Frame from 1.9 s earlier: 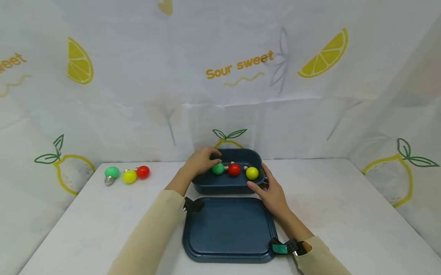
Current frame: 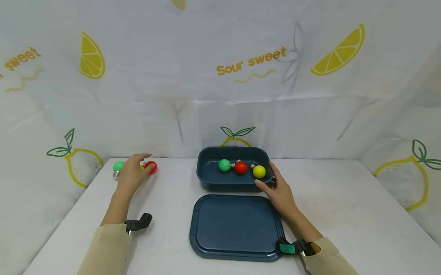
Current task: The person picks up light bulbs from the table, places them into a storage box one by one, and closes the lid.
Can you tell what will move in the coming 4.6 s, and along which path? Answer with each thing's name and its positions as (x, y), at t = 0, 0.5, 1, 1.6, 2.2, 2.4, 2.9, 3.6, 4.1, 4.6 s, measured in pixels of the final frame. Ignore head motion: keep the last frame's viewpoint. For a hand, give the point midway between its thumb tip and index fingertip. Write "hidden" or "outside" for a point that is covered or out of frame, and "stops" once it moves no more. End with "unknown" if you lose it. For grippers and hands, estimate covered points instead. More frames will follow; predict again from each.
red light bulb: (151, 167) (154, 166) (160, 168) (166, 171) (168, 173) (169, 174) (175, 169) (192, 157) (215, 157) (221, 166)
left hand: (155, 161) (162, 165) (170, 167) (175, 170) (180, 173) (180, 173) (188, 168) (205, 155) (228, 157) (233, 168)

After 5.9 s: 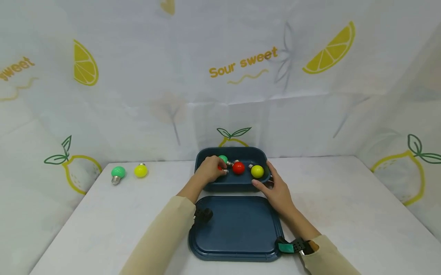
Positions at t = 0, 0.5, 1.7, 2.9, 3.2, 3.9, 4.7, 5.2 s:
red light bulb: (220, 169) (223, 167) (213, 177) stops
yellow light bulb: (141, 170) (141, 170) (141, 170) (141, 170) (142, 170) (142, 174) (147, 174) (159, 169)
left hand: (232, 171) (233, 170) (184, 159) (145, 166) (146, 167) (151, 173) (159, 172) (172, 167)

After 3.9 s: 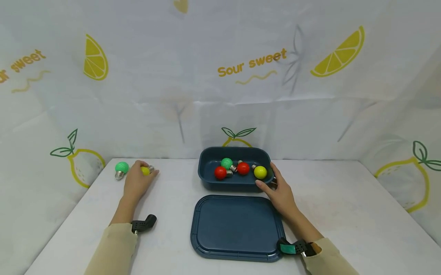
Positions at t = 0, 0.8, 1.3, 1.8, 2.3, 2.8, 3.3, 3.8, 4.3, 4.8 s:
yellow light bulb: (146, 170) (151, 170) (163, 166) (184, 159) (206, 154) (214, 162) (223, 166) (224, 171) (224, 171) (231, 173)
left hand: (155, 169) (162, 169) (176, 164) (198, 157) (220, 151) (224, 157) (231, 161) (231, 166) (232, 166) (223, 154)

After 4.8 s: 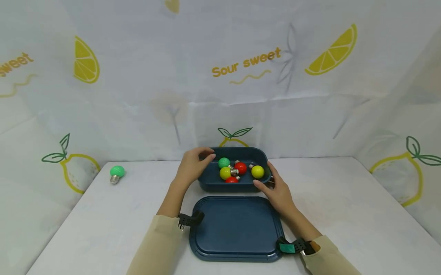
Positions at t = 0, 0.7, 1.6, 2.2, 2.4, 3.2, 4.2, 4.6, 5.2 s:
green light bulb: (117, 173) (117, 173) (117, 173) (117, 171) (116, 171) (127, 164) (170, 155) (186, 152) (215, 144)
left hand: (220, 154) (178, 156) (124, 165) (124, 169) (125, 172) (134, 164) (177, 155) (194, 151) (223, 142)

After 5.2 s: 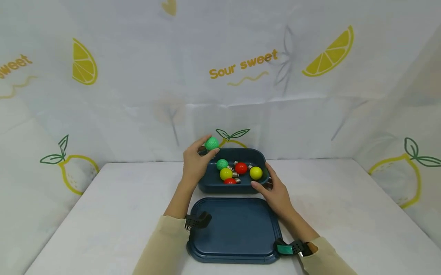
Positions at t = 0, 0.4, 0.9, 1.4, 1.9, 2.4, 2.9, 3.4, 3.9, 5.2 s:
green light bulb: (212, 145) (223, 155) (225, 156) (228, 155) (230, 161) (231, 163) stops
left hand: (220, 144) (232, 155) (236, 154) (237, 154) (240, 161) (240, 162) (241, 164) (241, 164) (236, 157) (195, 200)

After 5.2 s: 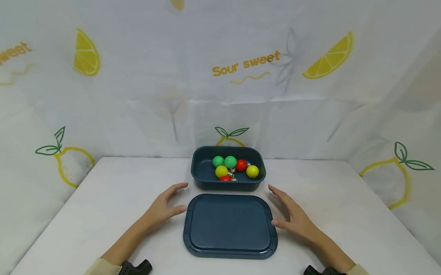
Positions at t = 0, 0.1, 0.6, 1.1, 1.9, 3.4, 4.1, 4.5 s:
dark blue box lid: (230, 225) (230, 225) (230, 225) (230, 224) (231, 222) (235, 166) (233, 146) (234, 145)
left hand: (193, 196) (194, 201) (198, 221) (199, 222) (200, 221) (180, 156) (191, 137) (199, 140)
right hand: (275, 203) (273, 208) (267, 226) (267, 227) (270, 223) (293, 158) (287, 138) (289, 140)

